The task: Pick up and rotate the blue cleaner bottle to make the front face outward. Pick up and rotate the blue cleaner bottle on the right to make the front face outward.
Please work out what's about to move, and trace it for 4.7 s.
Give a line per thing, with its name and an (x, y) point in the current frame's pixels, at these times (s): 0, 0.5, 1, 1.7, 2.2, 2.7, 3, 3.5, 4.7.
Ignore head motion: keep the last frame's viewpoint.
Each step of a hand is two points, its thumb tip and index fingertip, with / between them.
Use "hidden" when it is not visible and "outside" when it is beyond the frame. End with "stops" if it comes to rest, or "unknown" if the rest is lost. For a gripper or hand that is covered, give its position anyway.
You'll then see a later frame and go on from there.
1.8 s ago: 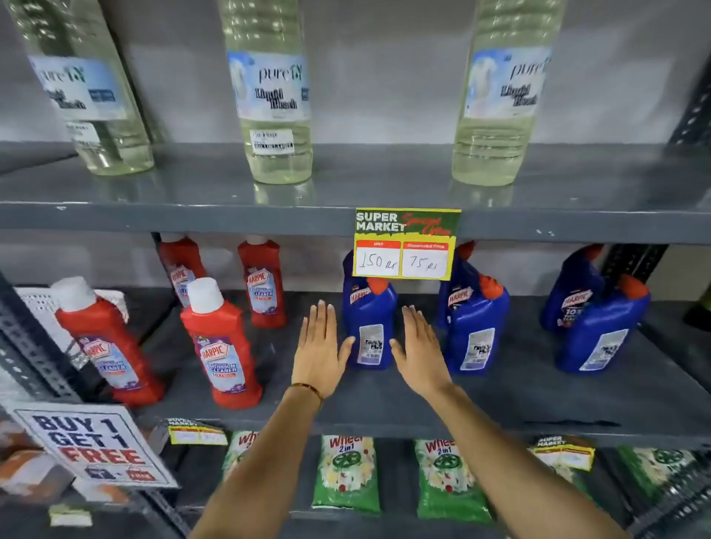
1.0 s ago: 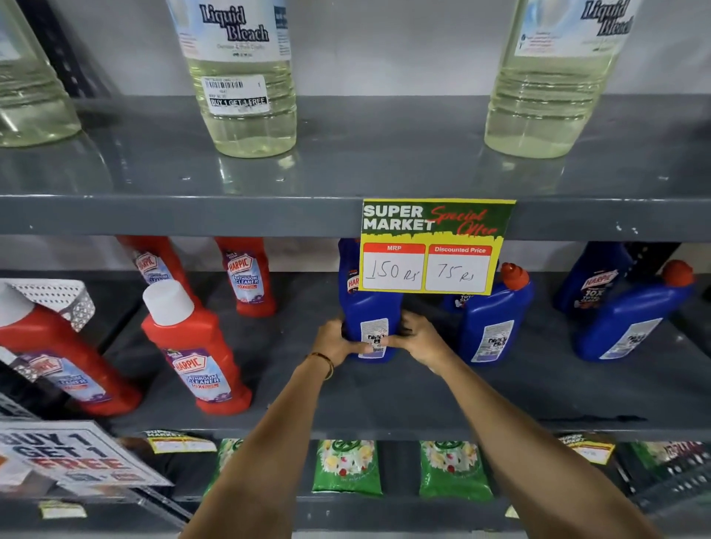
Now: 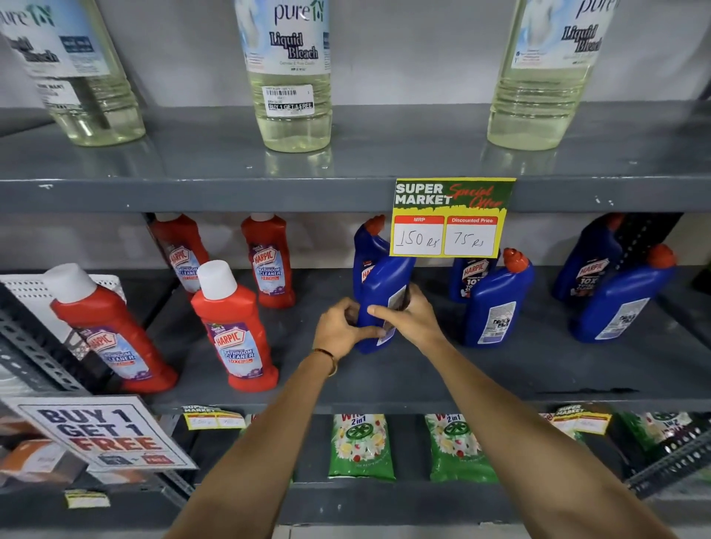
blue Harpic cleaner bottle: (497, 301) (497, 301) (497, 301) (497, 301) (497, 301) (497, 301) (498, 300) (509, 295) (521, 291)
left hand: (386, 330)/(366, 314) (371, 327)/(383, 321) (376, 331)/(371, 318) (377, 337)/(361, 321) (380, 357)/(362, 349) (467, 345)/(443, 327) (493, 339)/(471, 313) (507, 328)/(485, 316) (495, 314)/(497, 313)
right hand: (369, 309)/(386, 283) (381, 323)/(379, 298) (384, 309)/(382, 289) (387, 316)/(384, 287) (439, 337)/(449, 323) (508, 333)/(525, 319) (506, 326)/(504, 306) (517, 304)/(510, 285) (519, 295)/(510, 279)

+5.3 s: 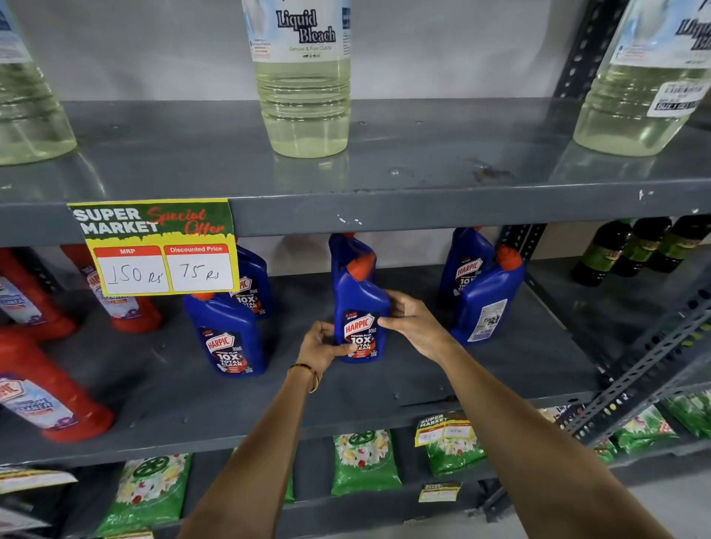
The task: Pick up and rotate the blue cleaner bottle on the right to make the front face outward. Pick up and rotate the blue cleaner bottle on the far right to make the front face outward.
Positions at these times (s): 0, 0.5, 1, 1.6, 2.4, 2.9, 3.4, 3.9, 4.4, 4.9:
blue Harpic cleaner bottle: (487, 299) (487, 299) (487, 299) (483, 298) (508, 290) (517, 293) (503, 298) (497, 303) (491, 303) (512, 323)
left hand: (357, 349)/(338, 335) (355, 355)/(331, 340) (410, 366)/(389, 354) (483, 341)/(458, 318) (502, 331)/(484, 319) (499, 320)/(498, 309) (497, 337)/(472, 318) (490, 338)/(464, 320) (484, 348)/(464, 328) (497, 372)/(476, 351)
right hand: (376, 323)/(373, 294) (380, 331)/(386, 300) (465, 342)/(474, 334) (493, 323)/(490, 304) (497, 310)/(494, 283) (523, 299)/(505, 285) (520, 304)/(512, 278) (511, 328)/(498, 302) (495, 346)/(491, 326) (512, 368)/(508, 350)

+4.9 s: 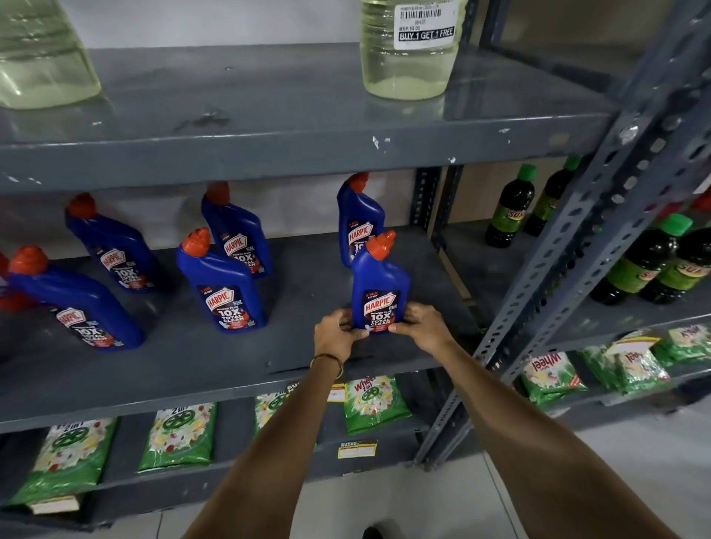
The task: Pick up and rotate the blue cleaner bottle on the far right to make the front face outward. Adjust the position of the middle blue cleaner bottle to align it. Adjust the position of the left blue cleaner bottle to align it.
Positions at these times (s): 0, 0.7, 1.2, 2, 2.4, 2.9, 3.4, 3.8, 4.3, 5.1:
blue Harpic cleaner bottle: (221, 284) (221, 284) (221, 284) (221, 284) (221, 284) (223, 283) (220, 302) (218, 323) stops
blue Harpic cleaner bottle: (380, 288) (385, 306) stops
left hand: (370, 336)/(356, 316) (373, 354)/(359, 332) (374, 355)/(359, 333) (258, 369)/(250, 344) (208, 342)/(199, 323) (220, 319)/(220, 312) (212, 335)/(214, 322) (208, 355)/(209, 340) (210, 362)/(209, 344) (79, 377)/(86, 363)
right hand: (388, 332)/(391, 315) (394, 349)/(399, 334) (394, 347)/(397, 330) (354, 372)/(367, 370) (256, 338)/(283, 320) (247, 317)/(259, 300) (246, 331)/(254, 317) (244, 353)/(253, 348) (243, 359)/(251, 351) (148, 388)/(174, 378)

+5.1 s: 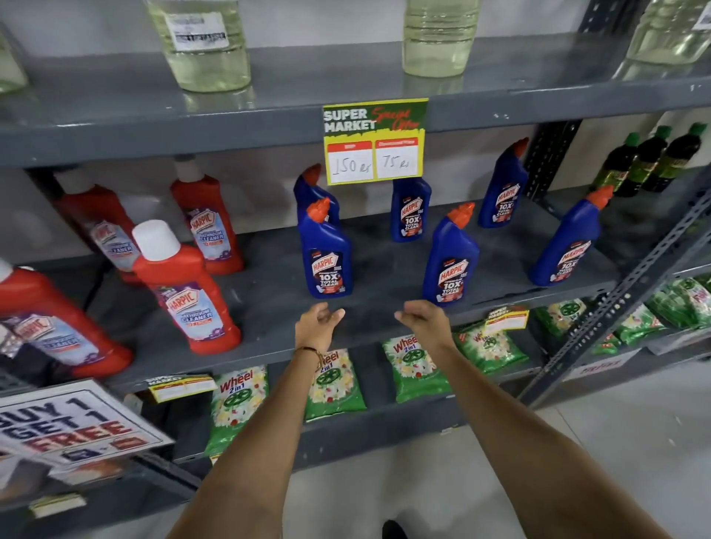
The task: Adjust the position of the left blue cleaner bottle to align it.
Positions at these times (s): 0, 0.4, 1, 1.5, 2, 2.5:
blue Harpic cleaner bottle: (325, 255) (325, 255) (327, 256) (334, 277) (334, 283) (334, 283)
left hand: (342, 309)/(327, 304) (316, 291)/(300, 287) (319, 285)/(310, 278) (324, 308)/(314, 302) (322, 314)/(313, 308) (324, 317)/(313, 310)
right hand: (396, 316)/(404, 310) (354, 288)/(363, 281) (346, 277)/(345, 274) (355, 298)/(353, 294) (356, 304)/(353, 304) (354, 307)/(354, 307)

